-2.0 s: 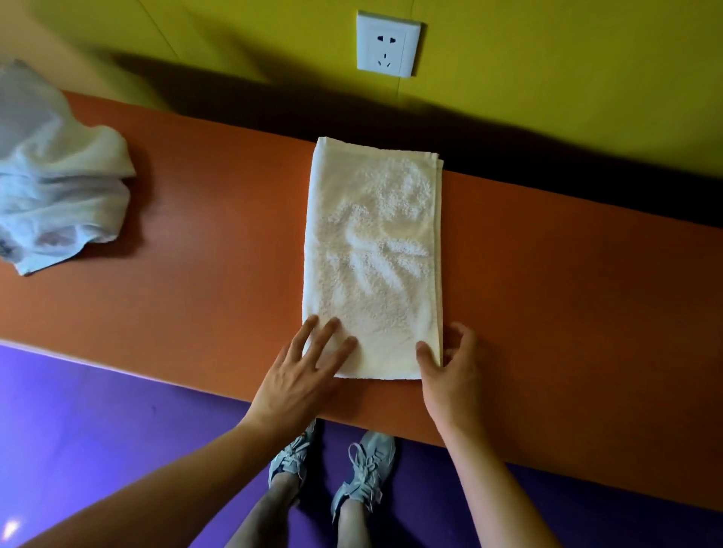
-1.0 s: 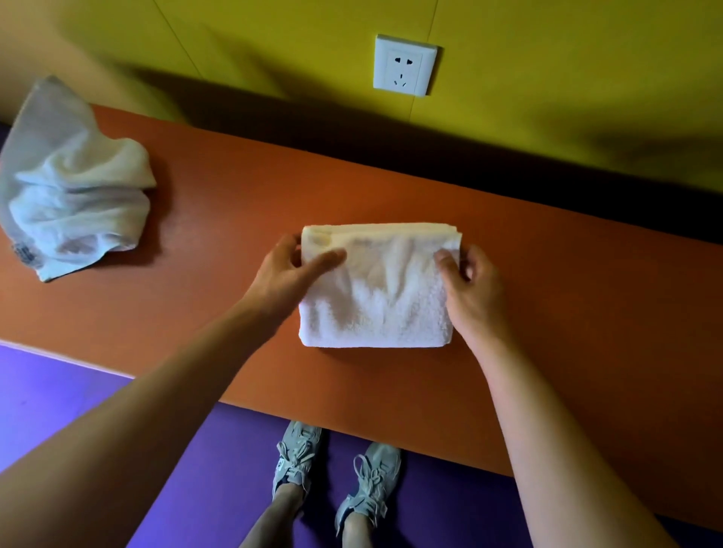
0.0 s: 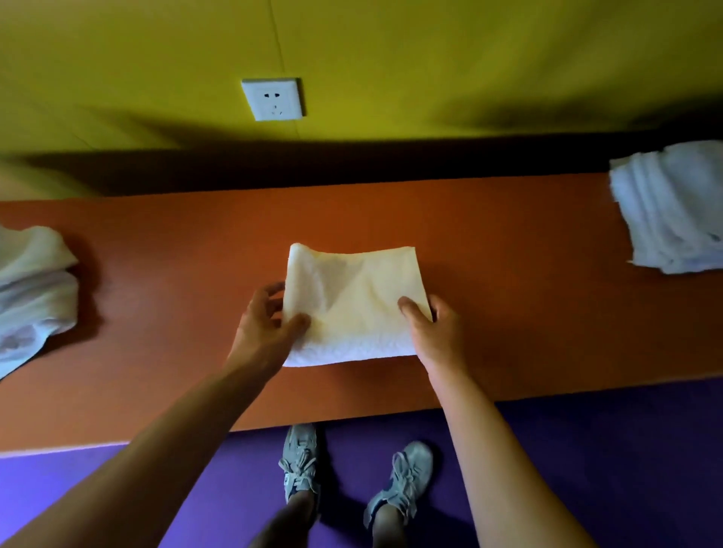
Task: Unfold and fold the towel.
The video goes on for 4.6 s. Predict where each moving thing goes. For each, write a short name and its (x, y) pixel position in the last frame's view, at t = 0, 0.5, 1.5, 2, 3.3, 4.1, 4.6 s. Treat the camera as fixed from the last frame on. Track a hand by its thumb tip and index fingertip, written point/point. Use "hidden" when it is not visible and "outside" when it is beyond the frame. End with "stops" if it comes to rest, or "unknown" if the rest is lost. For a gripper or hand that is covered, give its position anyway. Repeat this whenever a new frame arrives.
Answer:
white towel: (354, 306) (679, 356) outside outside outside hidden hidden
left hand: (305, 315)/(289, 283) (555, 333)/(542, 302) outside outside outside (161, 436)/(117, 382) (9, 324)/outside
right hand: (403, 298)/(402, 302) (695, 347)/(683, 346) outside outside outside (209, 273)/(168, 217) (69, 245)/(44, 213)

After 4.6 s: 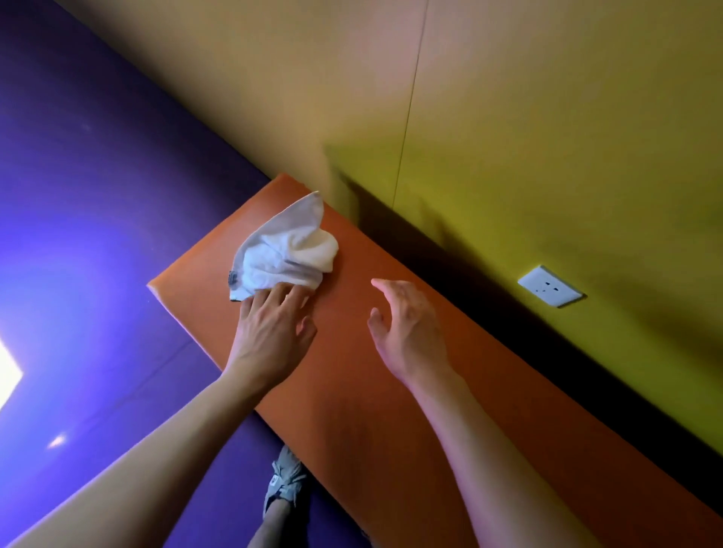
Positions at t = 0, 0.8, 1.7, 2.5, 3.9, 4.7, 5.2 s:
white towel with stain and label: (284, 252) (293, 266) (366, 415) (389, 506) (435, 428) (427, 417) (430, 425)
left hand: (307, 322)/(307, 298) (302, 232)/(297, 237) (363, 320)/(366, 330) (197, 310)/(207, 317) (369, 292)/(365, 270) outside outside
right hand: (375, 309)/(377, 279) (366, 282)/(375, 261) (435, 498)/(449, 508) outside (651, 526)/(659, 510) (629, 518)/(653, 515) (639, 544)/(644, 540)

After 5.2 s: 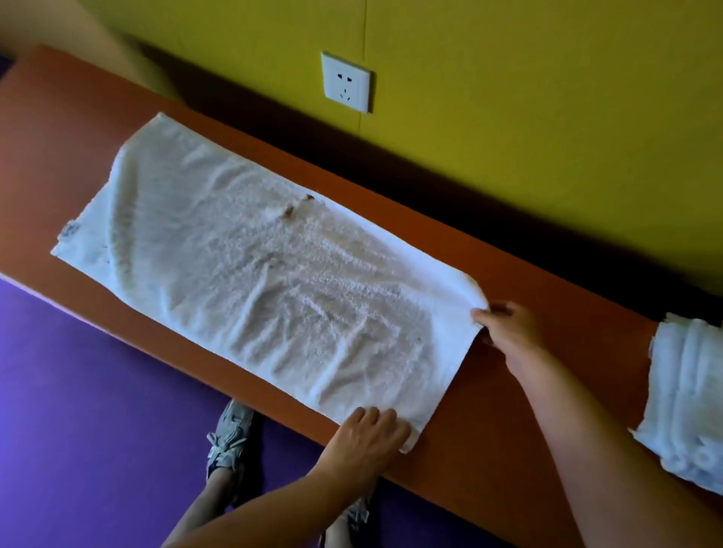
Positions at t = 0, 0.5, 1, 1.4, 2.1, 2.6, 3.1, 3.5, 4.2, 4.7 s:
white towel with stain and label: (277, 277) (249, 262) (135, 223) (145, 231) (181, 231) (145, 314) (164, 278) (183, 274) (197, 297) (153, 298)
left hand: (372, 466)/(393, 434) (337, 422)/(326, 420) (56, 255)/(66, 268) (32, 236)/(40, 250) (60, 257)/(58, 264) (0, 359)/(10, 333) (52, 227)/(75, 229) (120, 266)/(129, 235) (207, 394)/(220, 323) (146, 318)/(154, 312)
right hand: (472, 310)/(480, 307) (446, 248)/(447, 250) (226, 107)/(213, 110) (145, 122)/(130, 124) (226, 324)/(239, 333) (227, 404)/(236, 401) (270, 281)/(277, 278) (285, 266)/(313, 257) (245, 349)/(253, 345) (194, 300)/(225, 283)

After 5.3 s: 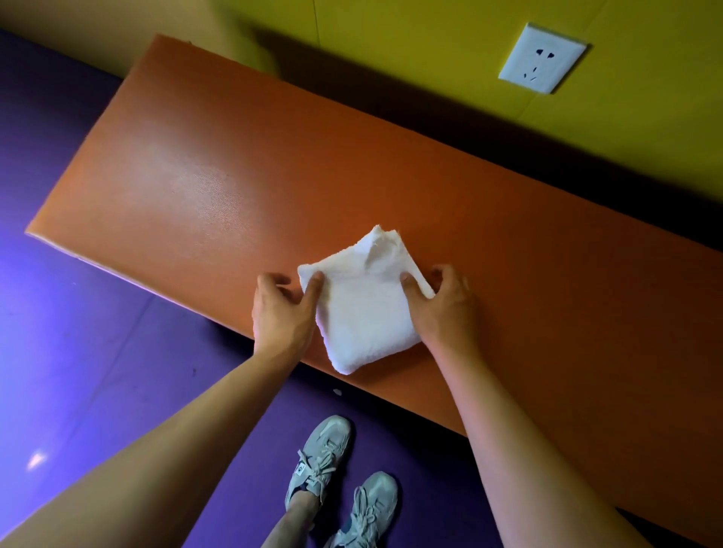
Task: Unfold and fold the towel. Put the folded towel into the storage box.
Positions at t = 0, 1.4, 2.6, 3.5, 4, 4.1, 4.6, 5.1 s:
white towel with stain and label: (364, 301) outside outside outside stops
left hand: (320, 272)/(292, 280) outside outside outside outside outside outside outside
right hand: (402, 274)/(431, 269) outside outside outside outside outside outside outside

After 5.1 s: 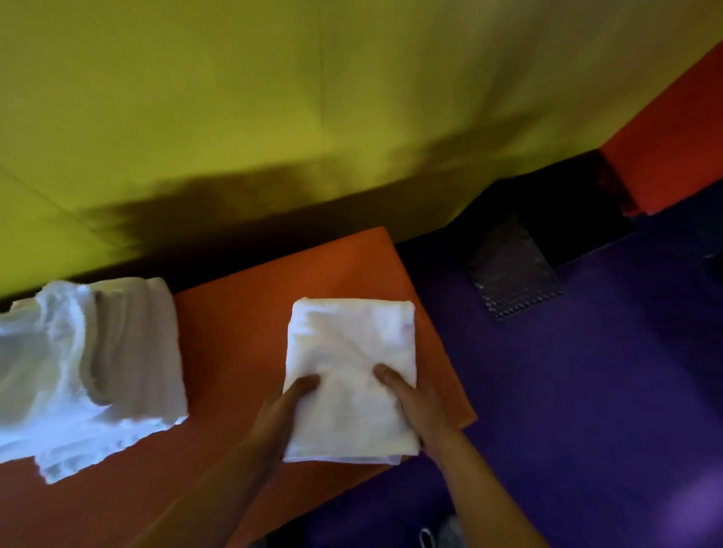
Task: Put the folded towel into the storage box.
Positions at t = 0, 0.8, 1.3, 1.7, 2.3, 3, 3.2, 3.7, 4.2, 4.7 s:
small stack of folded white towels: (351, 381) (689, 360) (672, 284) (631, 231) (558, 223) (544, 227) (554, 222) stops
left hand: (326, 382)/(324, 382) (707, 345)/(671, 343) (696, 264)/(631, 267) (649, 219)/(613, 209) (573, 222)/(571, 213) (561, 230)/(550, 209) (573, 222)/(565, 205) (647, 190)/(632, 172) outside outside
right hand: (376, 368)/(387, 351) outside outside/(711, 242) (674, 211)/(666, 198) (583, 211)/(583, 200) (568, 226)/(563, 209) (579, 215)/(576, 197) (646, 179)/(640, 155) outside outside

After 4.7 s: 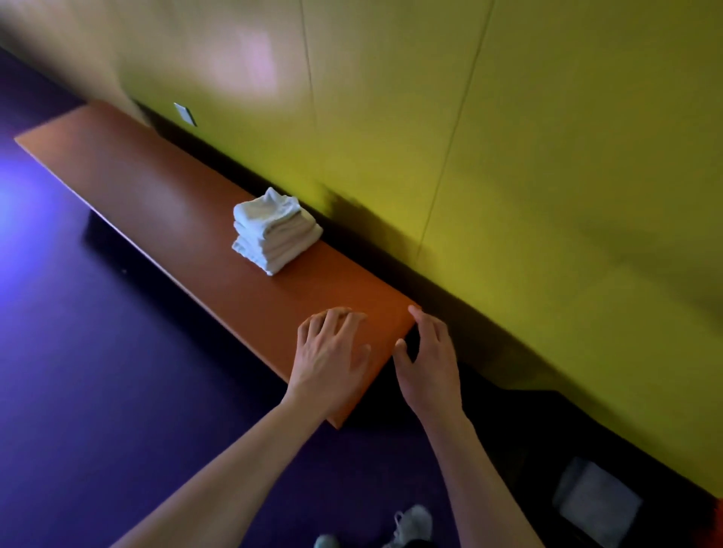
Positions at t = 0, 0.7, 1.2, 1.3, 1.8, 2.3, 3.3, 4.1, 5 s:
white towel with stain and label: (267, 211) (267, 211) (267, 211) (267, 211) (279, 223) (277, 226) (307, 286) (502, 511) (614, 487)
tall stack of folded white towels: (276, 234) (276, 234) (276, 234) (276, 234) (274, 233) (274, 235) (301, 296) (482, 520) (603, 492)
left hand: (366, 343)/(362, 315) (251, 223)/(253, 215) (240, 199)/(246, 188) (247, 202)/(254, 191) (265, 216)/(265, 216) (264, 220)/(267, 222) (287, 274)/(294, 275) (479, 490)/(469, 462) (594, 475)/(578, 455)
right hand: (401, 339)/(413, 306) (298, 209)/(308, 200) (266, 202)/(285, 202) (267, 210)/(288, 208) (282, 220)/(306, 225) (284, 224)/(307, 230) (323, 288)/(332, 292) (533, 545)/(533, 534) (640, 504)/(624, 495)

